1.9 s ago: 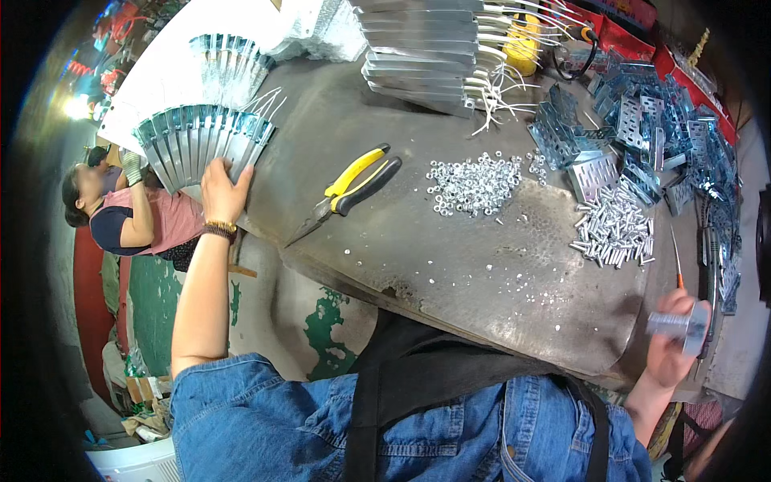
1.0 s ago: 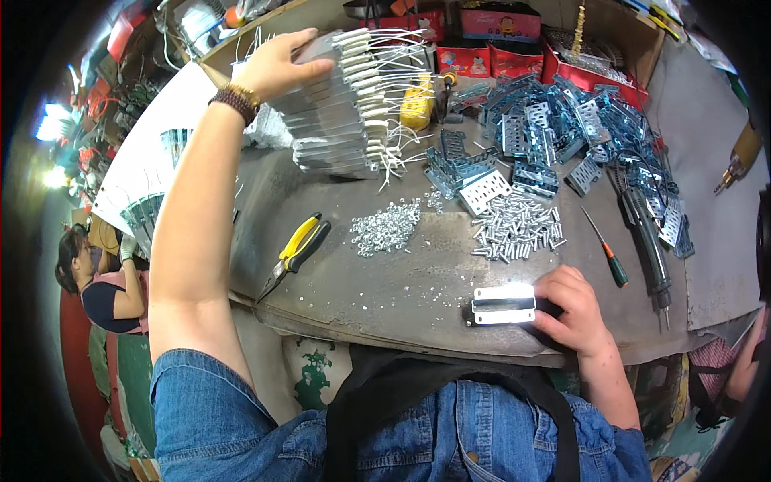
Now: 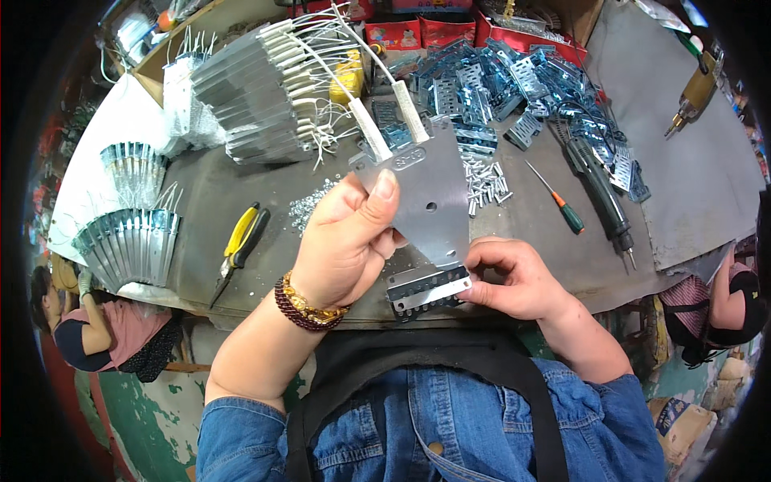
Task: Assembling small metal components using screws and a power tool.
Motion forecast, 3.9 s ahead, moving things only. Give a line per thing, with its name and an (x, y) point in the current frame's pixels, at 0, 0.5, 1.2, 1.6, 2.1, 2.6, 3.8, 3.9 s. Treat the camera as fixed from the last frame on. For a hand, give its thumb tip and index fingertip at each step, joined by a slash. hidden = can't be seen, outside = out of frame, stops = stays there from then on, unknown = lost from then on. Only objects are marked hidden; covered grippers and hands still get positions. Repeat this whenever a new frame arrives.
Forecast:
tapered metal plate with white wires: (424, 199) (400, 221) (402, 250) (412, 277) (408, 288) (410, 291) (409, 285) (410, 282)
slotted blue metal bracket: (428, 290) (423, 294) (403, 213) (410, 231) (408, 246) (409, 246) (404, 237) (405, 234)
small silver screw: hidden hidden hidden hidden (446, 255) (436, 260) (433, 247) (435, 244)
left hand: (378, 176)/(415, 171) (361, 196)/(392, 204) (402, 226)/(383, 175) (408, 244)/(391, 200) (402, 260)/(390, 214) (400, 258)/(394, 219) (377, 234)/(381, 209) (371, 232)/(382, 210)
right hand: (461, 295)/(461, 275) (453, 296)/(454, 274) (499, 215)/(493, 208) (491, 215)/(483, 210) (446, 262)/(451, 249) (456, 280)/(440, 262) (518, 203)/(516, 185) (519, 201)/(517, 187)

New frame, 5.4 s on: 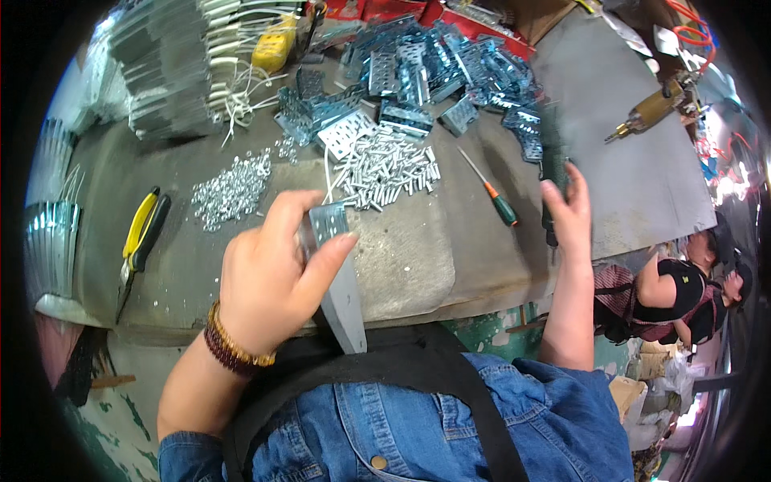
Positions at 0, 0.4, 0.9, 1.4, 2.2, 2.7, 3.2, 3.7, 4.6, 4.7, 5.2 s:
dark green electric screwdriver: (554, 181) (507, 210) (491, 207) (486, 212) (475, 213) (477, 212) (488, 216) (549, 232) (497, 212) stops
tapered metal plate with white wires: (341, 289) (351, 279) (352, 269) (361, 274) (355, 275) (356, 275) (356, 282) stops
slotted blue metal bracket: (329, 225) (343, 223) (348, 228) (352, 219) (345, 221) (346, 221) (343, 228) (351, 218) stops
small silver nut: hidden hidden hidden (261, 186) (324, 235) (337, 241) (332, 246) (318, 235) (337, 236) stops
left hand: (345, 244)/(317, 199) (363, 268)/(342, 184) (369, 263)/(357, 185) (267, 200)/(263, 183) (315, 237)/(310, 226) (331, 242)/(327, 236) (330, 251)/(320, 241) (320, 241)/(314, 236) (330, 244)/(328, 232) stops
right hand: (546, 186)/(561, 166) (572, 190)/(544, 166) (558, 196)/(536, 167) (560, 207)/(522, 166) (556, 205)/(517, 170) (555, 202)/(520, 174) (556, 202)/(524, 186) (594, 218)/(565, 191) (555, 196)/(529, 170) (553, 196)/(526, 169) (551, 200)/(525, 178)

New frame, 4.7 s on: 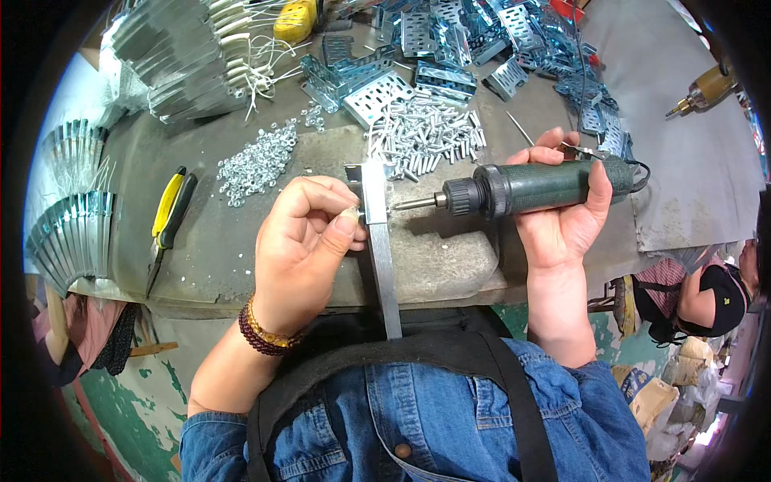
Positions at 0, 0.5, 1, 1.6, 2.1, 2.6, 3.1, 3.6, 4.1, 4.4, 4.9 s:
yellow and black pliers: (170, 221) (170, 221) (170, 221) (170, 221) (145, 205) (247, 82) (234, 157) (172, 218) stops
dark green electric screwdriver: (540, 187) (538, 189) (530, 190) (533, 196) (522, 193) (523, 196) (538, 216) (540, 227) (553, 234) (530, 210) (523, 213)
tapered metal plate with white wires: (382, 259) (384, 260) (378, 259) (386, 255) (384, 257) (373, 259) (379, 260) (375, 269) (374, 268) (368, 269) (367, 267)
slotted blue metal bracket: (373, 193) (376, 193) (366, 194) (373, 191) (368, 190) (362, 202) (372, 196) (369, 203) (365, 215) (358, 212) (358, 209)
left hand: (350, 220)/(348, 207) (355, 220)/(349, 211) (349, 216)/(348, 215) (274, 200)/(263, 196) (92, 179)/(150, 135) (365, 73)/outside (195, 97)/(230, 20) (338, 251)/(312, 157) (395, 292)/(356, 181) (394, 286)/(342, 178) (384, 278)/(343, 169)
right hand: (610, 172)/(580, 138) (608, 177)/(578, 148) (600, 179)/(575, 157) (609, 194)/(575, 145) (600, 186)/(565, 143) (592, 190)/(563, 151) (604, 273)/(604, 168) (622, 312)/(638, 195) (632, 263)/(605, 206) (603, 201)/(569, 162) (580, 204)/(565, 182)

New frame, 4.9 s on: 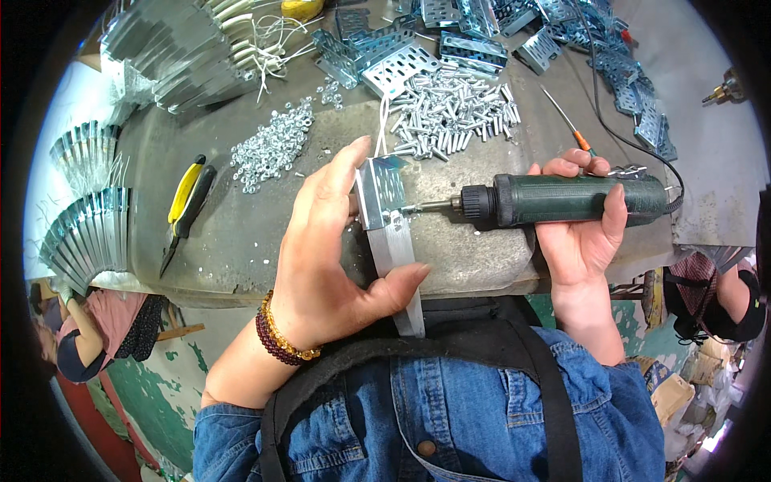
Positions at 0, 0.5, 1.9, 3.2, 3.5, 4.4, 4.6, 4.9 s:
yellow and black pliers: (187, 207) (187, 207) (187, 207) (187, 207) (196, 194) (222, 136) (225, 151) (221, 153)
dark green electric screwdriver: (563, 199) (556, 196) (563, 180) (557, 175) (550, 180) (563, 175) (560, 178) (558, 167)
tapered metal plate with white wires: (393, 253) (394, 251) (417, 244) (409, 240) (417, 245) (437, 247) (431, 268) (399, 262)
slotted blue metal bracket: (382, 192) (383, 190) (406, 164) (398, 161) (403, 168) hidden hidden hidden
left hand: (410, 269)/(362, 149) (413, 271)/(364, 147) (359, 217)/(359, 203) (351, 211)/(353, 201) (210, 202)/(189, 188) (259, 139)/(233, 62) (257, 140)/(247, 66) (252, 134)/(265, 54)
right hand: (624, 194)/(608, 167) (615, 185)/(597, 162) (621, 172)/(589, 134) (616, 163)/(588, 135) (610, 162)/(581, 131) (614, 161)/(586, 130) (613, 157)/(583, 126) (607, 153)/(585, 123)

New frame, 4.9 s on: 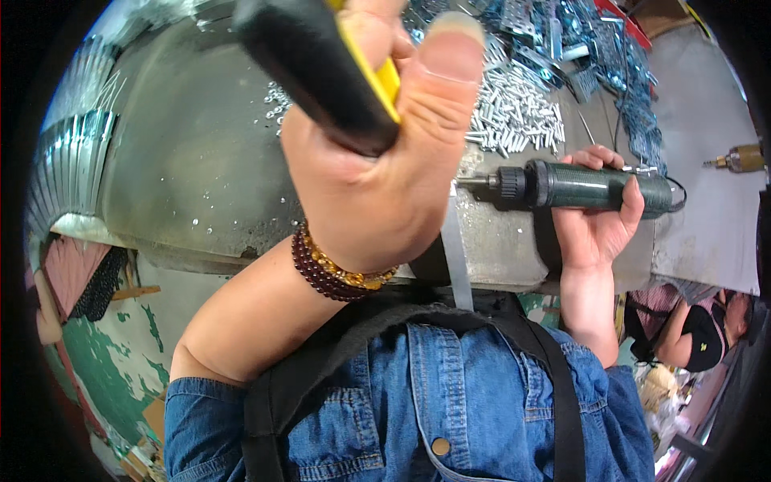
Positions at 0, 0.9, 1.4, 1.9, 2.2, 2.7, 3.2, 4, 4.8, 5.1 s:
yellow and black pliers: (331, 66) (188, 165) (201, 128) stops
dark green electric screwdriver: (584, 188) (700, 245) (620, 100) (629, 143) (633, 171) stops
tapered metal plate with white wires: (455, 247) (532, 220) (532, 220) (378, 286) (63, 164) (70, 163) hidden hidden hidden hidden
tapered metal plate with white wires: hidden hidden hidden hidden hidden hidden hidden (489, 45) (487, 201) (461, 213)
slotted blue metal bracket: hidden (584, 178) (584, 178) (484, 264) (65, 119) (70, 124) hidden hidden hidden hidden
slotted blue metal bracket: hidden hidden hidden (624, 105) (582, 193) (524, 236) (500, 235) (505, 242) (478, 205) (462, 165)
left hand: (464, 62)/outside (119, 106)/(175, 35) (410, 226)/(400, 146) (300, 286)/(321, 241) (64, 184)/(63, 179) (92, 187)/(72, 187) unknown
right hand: (638, 190)/(623, 160) (731, 284)/(728, 217) (619, 109)/(620, 88) (632, 115)/(636, 95) (594, 185)/(596, 171) (547, 220)/(552, 210) (525, 219)/(533, 207) (532, 235)/(542, 224) (514, 230)/(533, 223) (538, 159)/(548, 150)

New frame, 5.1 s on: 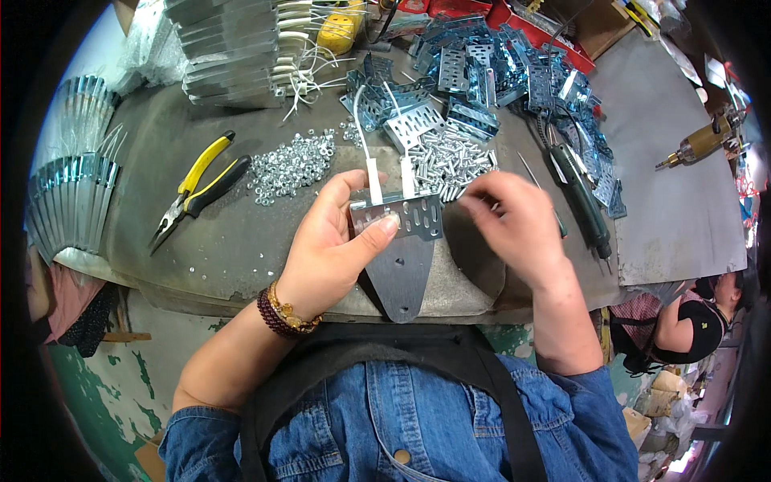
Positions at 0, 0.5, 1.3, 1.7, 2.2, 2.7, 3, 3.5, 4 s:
dark green electric screwdriver: (579, 196) (579, 196) (579, 196) (579, 196) (579, 196) (579, 196) (579, 196) (578, 178) (570, 230)
tapered metal plate with white wires: (400, 255) (397, 274) (392, 280) (393, 281) (392, 279) (380, 294) (383, 296) (380, 281) (406, 267)
slotted blue metal bracket: (398, 217) (402, 225) (396, 227) (399, 227) (399, 229) (380, 211) (388, 209) (381, 222) (405, 220)
left hand: (395, 222)/(387, 176) (397, 226)/(393, 185) (396, 232)/(391, 189) (396, 232)/(391, 183) (384, 219)/(394, 183) (369, 214)/(392, 185) (375, 218)/(395, 188) (383, 250)/(368, 185) (419, 260)/(410, 184)
right hand: (470, 202)/(477, 193) (452, 204)/(447, 192) (437, 254)/(441, 255) (427, 260)/(431, 251) (474, 194)/(472, 184) (386, 258)/(370, 246) (386, 271)/(380, 259) (582, 206)/(603, 183) (628, 215)/(603, 184)

